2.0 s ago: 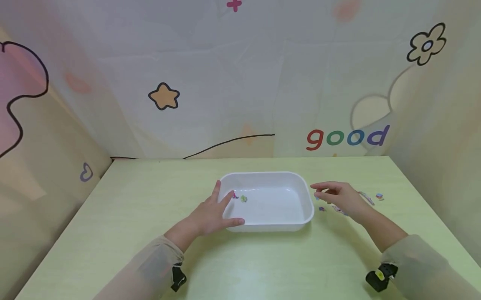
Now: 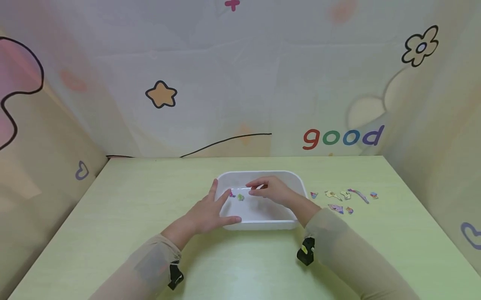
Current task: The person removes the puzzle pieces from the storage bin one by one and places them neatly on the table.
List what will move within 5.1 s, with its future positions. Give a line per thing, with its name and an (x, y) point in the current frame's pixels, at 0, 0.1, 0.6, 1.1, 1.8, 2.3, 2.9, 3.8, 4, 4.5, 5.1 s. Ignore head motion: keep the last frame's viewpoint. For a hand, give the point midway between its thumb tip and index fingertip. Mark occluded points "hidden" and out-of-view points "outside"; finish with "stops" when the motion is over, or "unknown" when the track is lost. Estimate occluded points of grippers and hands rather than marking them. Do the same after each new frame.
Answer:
small green puzzle piece: (240, 197) (240, 197) (240, 197) (240, 197) (245, 199) (247, 197) (269, 197) (299, 197) (304, 197) (315, 198) (333, 201)
right hand: (250, 187) (249, 187) (246, 195) (244, 199) (246, 199) (248, 196) (270, 196) (297, 196) (302, 195) (313, 196) (328, 199)

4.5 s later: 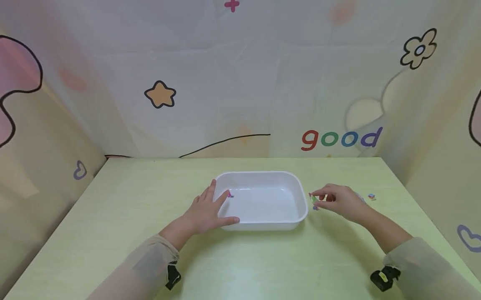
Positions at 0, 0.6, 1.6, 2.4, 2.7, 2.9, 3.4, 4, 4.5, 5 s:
small green puzzle piece: (313, 199) (331, 202) (353, 208) (360, 214) stops
right hand: (311, 197) (326, 200) (346, 206) (357, 201) (347, 191) (329, 185) (288, 177) (271, 178) (255, 181) (246, 179)

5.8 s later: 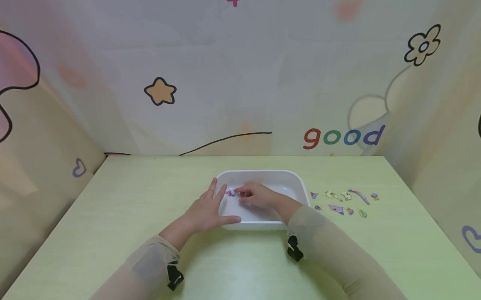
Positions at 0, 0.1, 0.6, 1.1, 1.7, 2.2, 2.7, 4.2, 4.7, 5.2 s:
small pink and purple puzzle piece: (231, 193) (231, 193) (231, 194) (229, 203) (229, 208) (232, 200) (253, 198) (310, 197) (325, 197) (347, 199)
right hand: (239, 193) (239, 195) (234, 194) (234, 200) (234, 205) (238, 199) (257, 197) (311, 197) (325, 198) (346, 199)

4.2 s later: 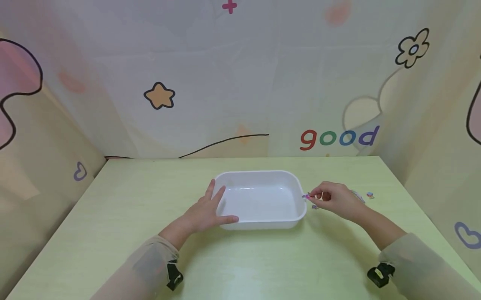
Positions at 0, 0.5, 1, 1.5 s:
small pink and purple puzzle piece: (307, 197) (321, 196) (343, 198) (365, 202)
right hand: (308, 197) (321, 197) (341, 198) (361, 202)

